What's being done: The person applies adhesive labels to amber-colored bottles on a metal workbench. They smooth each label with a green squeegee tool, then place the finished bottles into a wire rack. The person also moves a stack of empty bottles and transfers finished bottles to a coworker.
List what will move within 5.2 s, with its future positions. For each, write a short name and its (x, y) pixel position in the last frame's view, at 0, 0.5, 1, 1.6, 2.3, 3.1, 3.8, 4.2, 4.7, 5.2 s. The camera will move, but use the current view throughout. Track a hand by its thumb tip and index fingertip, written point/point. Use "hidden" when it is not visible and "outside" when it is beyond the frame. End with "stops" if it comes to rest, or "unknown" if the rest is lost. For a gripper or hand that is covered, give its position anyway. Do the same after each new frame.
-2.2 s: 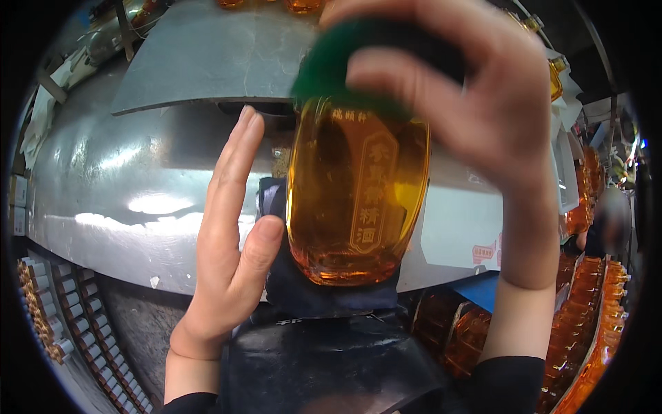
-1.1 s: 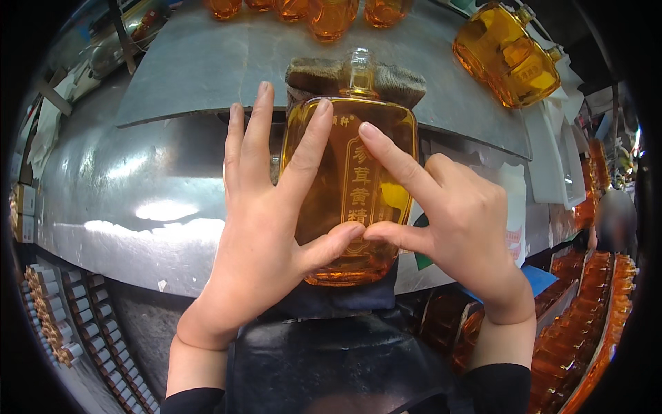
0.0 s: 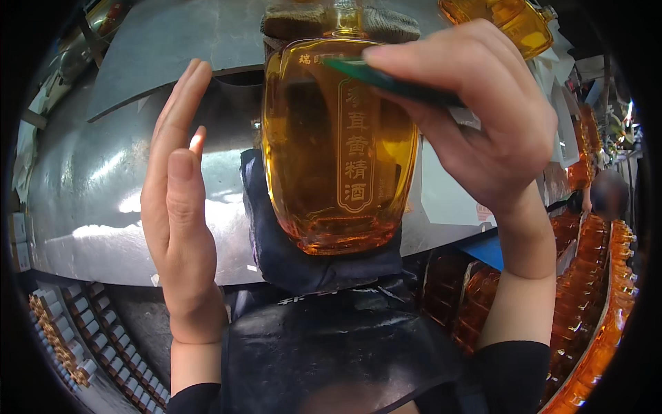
green squeegee: (391, 82) (510, 195) (577, 97) (544, 209) (471, 272) (513, 256) (483, 247) (446, 237) stops
amber glass bottle: (339, 145) (407, 174) (543, 76) stops
amber glass bottle: outside outside outside outside (299, 145) (340, 150) (346, 155) stops
pink label with gold lettering: (485, 213) (485, 213) (485, 213) (485, 213) (485, 213) (505, 190) (364, 150) stops
left hand: (171, 156)/(197, 79) (368, 148)/(353, 66) outside outside (233, 92)/(265, 86) (328, 282)/(354, 251) (340, 190)/(347, 78) (346, 198)/(328, 71) (347, 213)/(336, 87) (353, 209)/(324, 74)
right hand: (390, 143)/(389, 122) (464, 78)/(454, 39) (574, 50)/(577, 57) (571, 164)/(562, 159) (470, 245)/(483, 224) (513, 207)/(509, 200) (414, 234)/(409, 189) (391, 213)/(363, 94) (386, 212)/(370, 91) (385, 218)/(368, 81)

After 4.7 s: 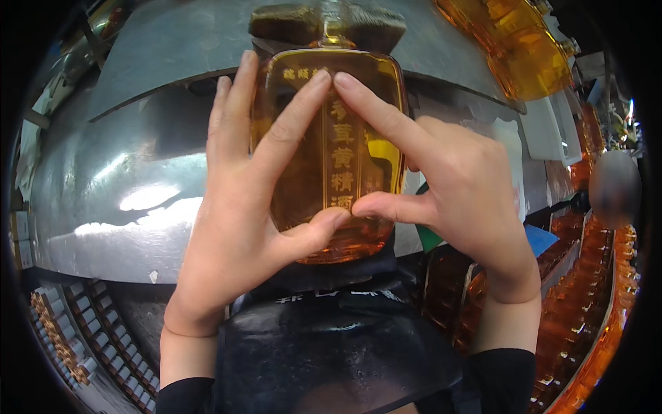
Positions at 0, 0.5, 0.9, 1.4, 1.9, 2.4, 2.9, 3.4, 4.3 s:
green squeegee: (428, 234) (423, 229) (497, 58) (322, 197) (358, 178) outside (415, 234) (422, 235) (469, 59)
pink label with gold lettering: (341, 147) (341, 143) (340, 142) (349, 134) (349, 134) (349, 134) (342, 147) stops
left hand: (332, 210)/(314, 86) (337, 206)/(302, 75) (347, 209)/(297, 65) (326, 241)/(224, 76) (312, 205)/(249, 72) (245, 194)/(218, 83) (323, 182)/(315, 74) (334, 196)/(317, 72) (341, 202)/(278, 58)
right hand: (371, 208)/(343, 86) (370, 214)/(341, 77) (512, 38)/(486, 15) (357, 221)/(339, 214) (384, 167)/(381, 153) outside (365, 200)/(344, 85) (366, 205)/(344, 81) (469, 58)/(450, 14)

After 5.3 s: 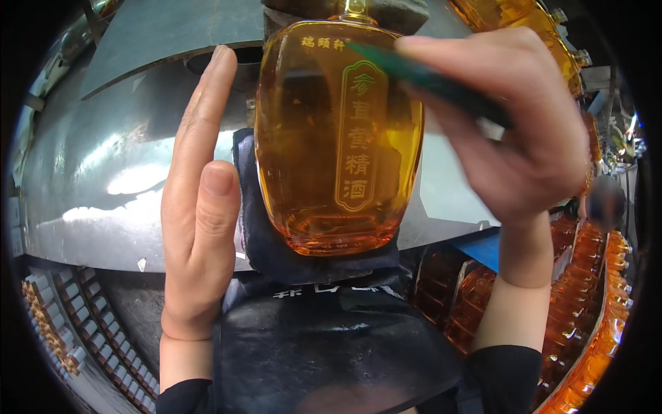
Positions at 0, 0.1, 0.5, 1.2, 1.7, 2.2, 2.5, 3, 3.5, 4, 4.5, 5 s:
green squeegee: (424, 79) (321, 211) (360, 338) (601, 90) (586, 132) (477, 239) (474, 235) (466, 276) (468, 273) (492, 259) (480, 248) (446, 218)
amber glass bottle: (339, 135) (339, 135) (356, 138) (542, 38) (519, 49) stops
amber glass bottle: outside outside outside outside outside outside (211, 82) (273, 117) (245, 127) (355, 126) stops
pink label with gold lettering: (360, 135) (360, 135) (377, 142) hidden hidden hidden hidden hidden hidden hidden hidden hidden
pink label with gold lettering: (511, 201) (511, 201) (511, 201) (511, 201) (511, 201) (511, 201) (511, 201) (511, 201) (494, 215) (495, 213) (376, 120) (368, 118)
left hand: (271, 151)/(249, 53) (253, 142)/(246, 53) (246, 91)/(281, 59) (204, 152)/(226, 73) outside unknown
right hand: (417, 135)/(395, 115) (381, 241)/(357, 246) (413, 304)/(396, 299) unknown

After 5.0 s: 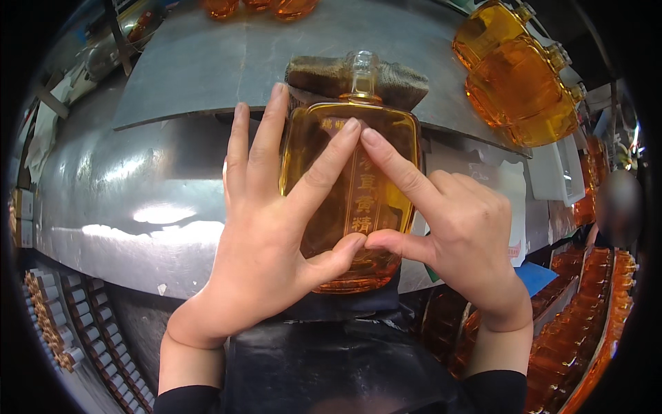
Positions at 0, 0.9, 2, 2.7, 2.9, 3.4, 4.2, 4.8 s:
green squeegee: (431, 269) (434, 273) (434, 265) (507, 160) (472, 193) (463, 202) (421, 203) (406, 176)
left hand: (345, 235)/(353, 134) (341, 236)/(343, 126) (337, 224)/(323, 123) (351, 234)/(330, 118) (332, 234)/(300, 117) (315, 221)/(293, 121) (341, 222)/(313, 105) (256, 221)/(241, 130)
right hand: (376, 237)/(377, 144) (375, 248)/(372, 139) (381, 237)/(375, 138) (532, 114)/(491, 98) (491, 168)/(455, 113) (482, 202)/(466, 129) (435, 188)/(428, 137) (439, 214)/(427, 209)

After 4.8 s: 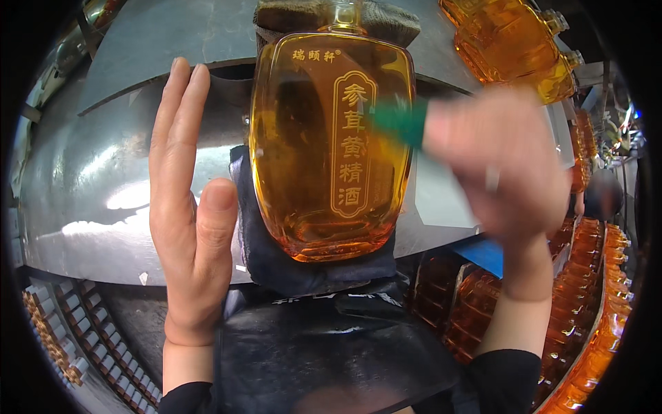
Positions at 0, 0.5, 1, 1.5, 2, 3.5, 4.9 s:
green squeegee: (401, 120) (325, 274) outside (309, 95) (473, 185) (491, 236) (486, 236)
amber glass bottle: (331, 145) (331, 145) (331, 145) (331, 145) (328, 148) (496, 40) (496, 40)
amber glass bottle: outside outside outside outside outside outside (333, 158)
left hand: (220, 183)/(202, 82) (220, 189)/(205, 98) (183, 190)/(196, 93) (208, 196)/(212, 110) (238, 87)/(286, 76) outside (243, 136)/(203, 33)
right hand: (441, 165)/(430, 156) (370, 193)/(351, 182) (360, 58)/(336, 24) (356, 68)/(356, 27) (479, 193)/(466, 159) (511, 198)/(485, 206) (505, 228)/(505, 227)

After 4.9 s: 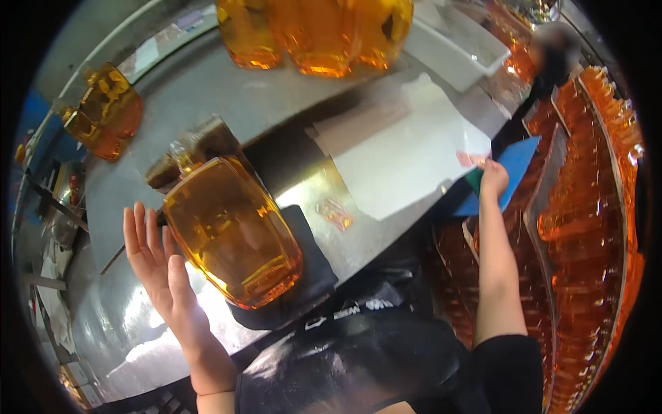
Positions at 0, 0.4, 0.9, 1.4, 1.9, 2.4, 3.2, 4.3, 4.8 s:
green squeegee: (474, 181) (470, 180) (464, 189) (438, 222) (284, 217) (287, 255) (303, 258) (316, 249) (298, 256)
pink label with gold lettering: (471, 159) (464, 158) (468, 157) (392, 168) (237, 235) (222, 220) (216, 226) (219, 225) (219, 232)
left hand: (173, 252)/(136, 210) (268, 299)/(265, 262) (253, 308)/(258, 292) (289, 307)/(280, 277) (295, 283)/(206, 231) (222, 272)/(181, 233) (247, 246)/(198, 181) (246, 251)/(194, 191) (242, 254)/(195, 198)
right hand: (485, 161)/(486, 161) (482, 156)/(476, 168) (477, 160)/(478, 164) (405, 162)/(411, 158) (230, 203)/(232, 189) (251, 222)/(207, 170) (270, 247)/(198, 196) (273, 239)/(207, 184) (270, 245)/(197, 199)

